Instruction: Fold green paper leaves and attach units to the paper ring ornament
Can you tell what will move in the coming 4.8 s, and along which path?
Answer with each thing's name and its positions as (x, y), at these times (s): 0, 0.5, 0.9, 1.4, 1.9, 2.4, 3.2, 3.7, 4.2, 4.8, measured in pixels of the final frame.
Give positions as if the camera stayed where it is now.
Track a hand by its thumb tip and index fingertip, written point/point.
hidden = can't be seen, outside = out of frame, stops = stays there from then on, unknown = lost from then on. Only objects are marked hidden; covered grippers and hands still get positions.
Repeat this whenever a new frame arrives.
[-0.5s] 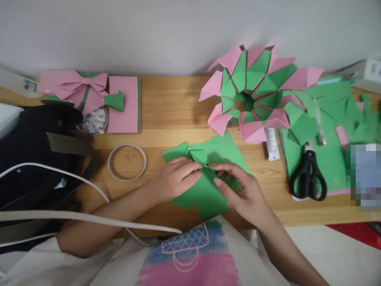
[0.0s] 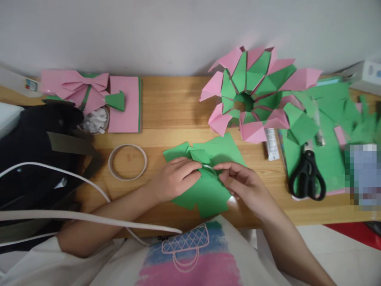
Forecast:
right hand: (218, 174)/(213, 170) (216, 173)/(209, 167) (214, 175)/(207, 167) (212, 181)/(206, 166) (210, 186)/(205, 166) (211, 189)/(205, 166) (207, 192)/(205, 165) (207, 191)/(204, 165) (209, 188)/(205, 166) (221, 179)/(214, 166)

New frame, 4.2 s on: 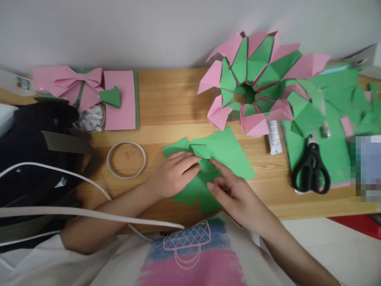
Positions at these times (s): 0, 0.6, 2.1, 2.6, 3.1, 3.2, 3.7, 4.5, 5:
folded green paper leaf unit: (205, 159) (204, 158) (203, 159) (205, 156) (211, 175) (211, 180) (216, 191) (229, 208) (224, 197)
left hand: (200, 168)/(202, 166) (197, 173)/(202, 169) (194, 178)/(204, 165) (186, 176)/(203, 167) (201, 189)/(191, 152) (207, 193)/(202, 153) (207, 190)/(221, 171) (224, 203)/(248, 194) (223, 191)/(232, 179)
right hand: (209, 184)/(205, 161) (221, 175)/(215, 161) (201, 176)/(202, 157) (215, 162)/(215, 158) (235, 177)/(230, 178) (239, 180)/(233, 183) (247, 188)/(241, 195) (267, 213)/(256, 217) (251, 207)/(237, 194)

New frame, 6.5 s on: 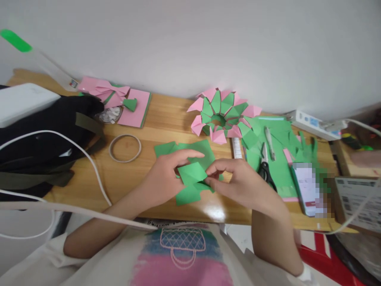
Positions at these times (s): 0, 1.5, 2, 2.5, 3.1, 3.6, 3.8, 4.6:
folded green paper leaf unit: (195, 176) (200, 180) (202, 173) (202, 174) (204, 179) (212, 182) (215, 180) (218, 180)
small white tape backing strip: hidden (193, 181) hidden hidden (205, 183) (209, 181) (211, 179) (213, 181)
left hand: (198, 172)/(205, 159) (187, 169)/(203, 164) (184, 174)/(179, 174) (192, 175)/(206, 173) (196, 176)/(202, 182) (204, 181)/(215, 178) (204, 182)/(216, 171) (206, 182)/(221, 180)
right hand: (209, 180)/(207, 185) (221, 193)/(208, 189) (211, 181)/(211, 187) (210, 188)/(206, 191) (219, 195)/(209, 199) (221, 197)/(216, 195) (218, 196)/(217, 183) (223, 191)/(222, 187)

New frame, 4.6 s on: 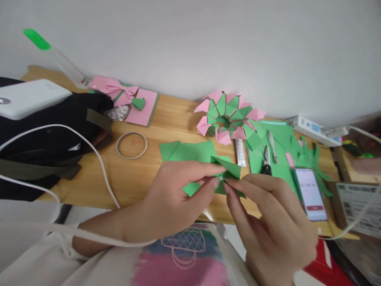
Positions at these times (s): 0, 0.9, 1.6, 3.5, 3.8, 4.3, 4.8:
folded green paper leaf unit: (226, 176) (226, 171) (229, 175) (197, 164) (162, 151) (119, 150) (113, 149)
small white tape backing strip: (221, 177) (221, 174) hidden (240, 180) (189, 121) (138, 100) (116, 103)
left hand: (215, 177)/(230, 176) (211, 176)/(231, 174) (211, 181)/(236, 182) (185, 163)/(195, 161) (154, 150)/(160, 147) (105, 148)/(116, 144) (102, 146)/(110, 143)
right hand: (230, 188)/(231, 183) (227, 183)/(227, 175) (232, 190)/(230, 184) (243, 181)/(241, 181) (187, 119)/(190, 125) (128, 93)/(133, 90) (104, 96)/(109, 92)

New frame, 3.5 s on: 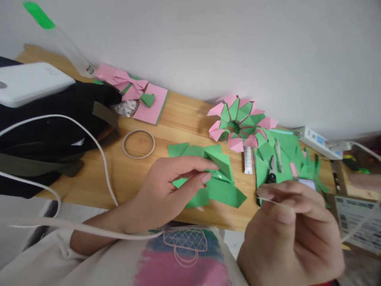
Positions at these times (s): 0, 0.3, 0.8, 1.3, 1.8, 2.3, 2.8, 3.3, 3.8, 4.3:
folded green paper leaf unit: (222, 178) (179, 157) (130, 152) (124, 150) (159, 143) (217, 153) (230, 170) (239, 175) (241, 174) (243, 180)
small white tape backing strip: (271, 201) (209, 128) (147, 95) (124, 97) hidden hidden hidden hidden hidden hidden
left hand: (208, 174)/(221, 175) (170, 156)/(176, 152) (116, 149)/(126, 144) (113, 147)/(120, 143) (143, 143)/(149, 133) (201, 146)/(194, 142) (227, 156)/(229, 157) (240, 174)/(263, 169) (242, 181)/(260, 167) (238, 166)/(244, 164)
right hand: (274, 202)/(275, 204) (208, 126)/(209, 132) (138, 87)/(142, 84) (113, 88)/(118, 84) (161, 157)/(168, 163) (217, 158)/(216, 164) (235, 173)/(231, 184) (240, 177)/(234, 180) (249, 178)/(262, 176) (247, 185)/(258, 188)

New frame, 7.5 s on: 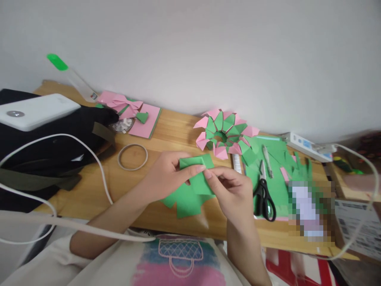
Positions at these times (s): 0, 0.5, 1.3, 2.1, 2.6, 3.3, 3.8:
folded green paper leaf unit: (199, 173) (194, 172) (199, 180) (202, 173) (205, 182) (206, 185) (203, 183)
left hand: (205, 167)/(189, 179) (204, 169)/(191, 183) (200, 172)/(190, 180) (199, 174)/(197, 178) (198, 178)/(208, 175) (200, 185)/(208, 186) (201, 174)/(200, 181)
right hand: (205, 173)/(201, 180) (199, 181)/(200, 184) (207, 178)/(208, 183) (210, 173)/(209, 172) (213, 177)/(212, 173) (209, 182)/(210, 172) (205, 179)/(206, 176)

